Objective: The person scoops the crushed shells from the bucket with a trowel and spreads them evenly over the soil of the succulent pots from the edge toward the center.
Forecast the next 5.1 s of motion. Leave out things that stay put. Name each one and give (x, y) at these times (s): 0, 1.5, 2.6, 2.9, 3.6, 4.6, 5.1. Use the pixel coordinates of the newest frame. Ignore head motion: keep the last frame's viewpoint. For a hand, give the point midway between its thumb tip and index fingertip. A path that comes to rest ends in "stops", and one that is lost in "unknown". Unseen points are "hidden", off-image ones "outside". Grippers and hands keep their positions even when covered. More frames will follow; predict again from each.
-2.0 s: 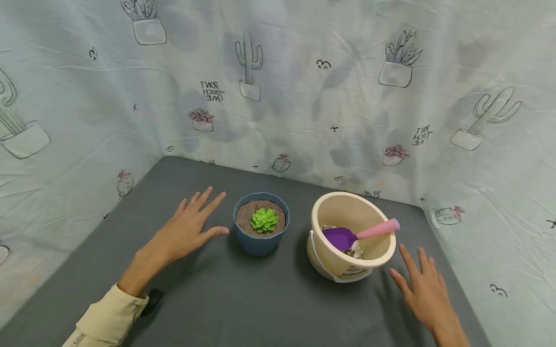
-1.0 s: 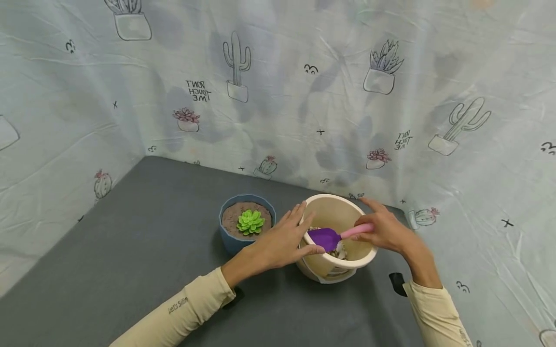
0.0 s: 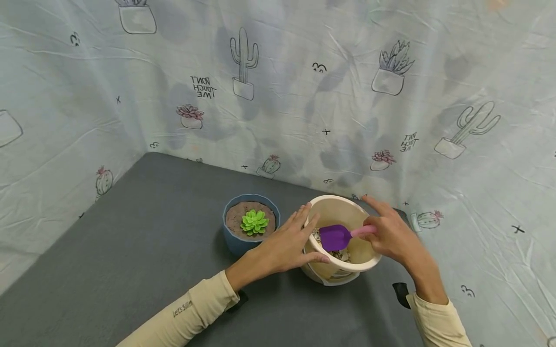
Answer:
purple trowel with pink handle: (350, 234) (346, 239) (354, 228) (365, 228) (338, 213) (267, 210) (272, 204)
right hand: (358, 237) (350, 240) (369, 230) (380, 230) (355, 215) (270, 212) (276, 208)

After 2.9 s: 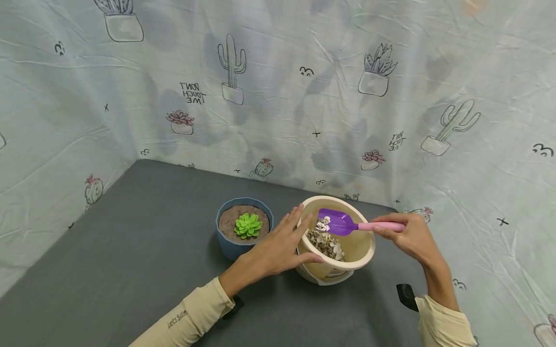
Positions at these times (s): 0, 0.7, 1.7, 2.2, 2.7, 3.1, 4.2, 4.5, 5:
purple trowel with pink handle: (356, 227) (329, 213) (259, 213) (263, 206) (306, 198) (357, 213) (333, 234) (338, 231) (348, 229)
left hand: (315, 237) (248, 214) (226, 224) (227, 224) (229, 232) (248, 227) (307, 238) stops
right hand: (370, 228) (346, 214) (262, 214) (267, 210) (320, 203) (363, 216) (338, 229) (349, 228) (363, 226)

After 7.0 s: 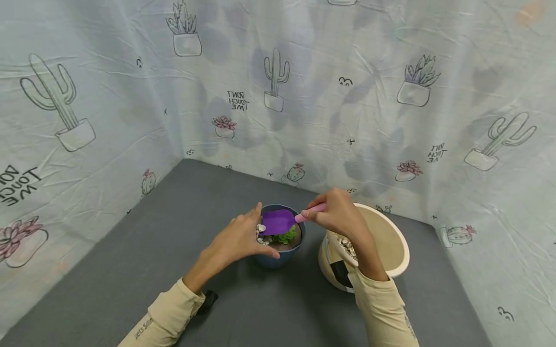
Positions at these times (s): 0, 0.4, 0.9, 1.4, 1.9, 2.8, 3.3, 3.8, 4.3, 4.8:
purple trowel with pink handle: (295, 219) (297, 215) (338, 215) (392, 236) (370, 242) (365, 249) (375, 240) (386, 239) (385, 230) (332, 222)
left hand: (267, 228) (267, 230) (271, 234) (319, 236) (342, 244) (343, 243) (343, 242) (342, 242) (324, 233) (270, 222)
right hand: (302, 215) (304, 214) (352, 217) (398, 237) (379, 243) (374, 242) (390, 238) (406, 238) (407, 229) (350, 218)

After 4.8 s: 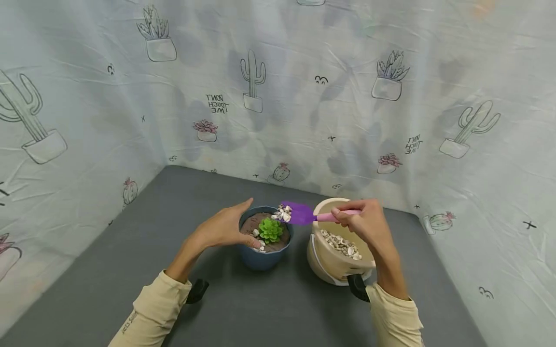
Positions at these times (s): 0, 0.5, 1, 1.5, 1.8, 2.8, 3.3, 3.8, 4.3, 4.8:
purple trowel with pink handle: (314, 218) (278, 219) (277, 212) (286, 208) (317, 203) (349, 233) (352, 234) (359, 231) (375, 229) (347, 220)
left hand: (254, 222) (250, 227) (249, 228) (248, 232) (251, 238) (325, 241) (325, 240) (324, 239) (323, 240) (288, 223)
right hand: (331, 213) (284, 211) (281, 208) (292, 205) (330, 205) (356, 234) (363, 229) (376, 228) (396, 227) (369, 217)

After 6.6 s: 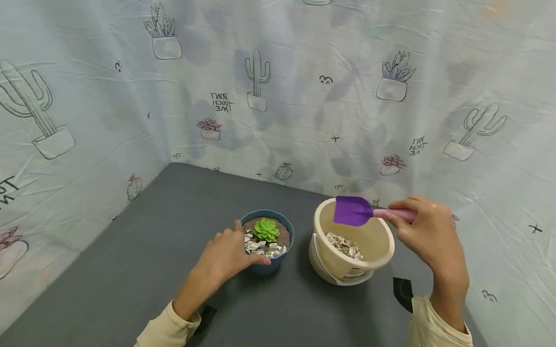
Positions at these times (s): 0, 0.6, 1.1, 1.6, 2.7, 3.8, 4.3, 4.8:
purple trowel with pink handle: (372, 212) (356, 231) (349, 229) (353, 235) (368, 232) (297, 221) (281, 217) (286, 208)
left hand: (250, 241) (318, 234) (328, 239) (327, 240) (325, 239) (243, 231) stops
right hand: (378, 215) (360, 230) (358, 226) (359, 228) (388, 229) (312, 215) (285, 213) (290, 209)

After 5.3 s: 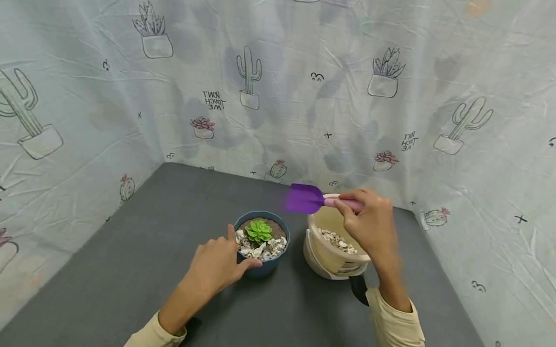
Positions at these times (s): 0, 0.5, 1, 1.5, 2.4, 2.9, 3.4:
purple trowel with pink handle: (323, 200) (369, 221) (348, 229) (348, 232) (353, 228) (369, 223) (330, 214)
left hand: (242, 246) (285, 233) (324, 235) (323, 235) (322, 235) (319, 234) (259, 225)
right hand: (336, 202) (372, 220) (356, 229) (355, 227) (370, 224) (391, 219) (349, 210)

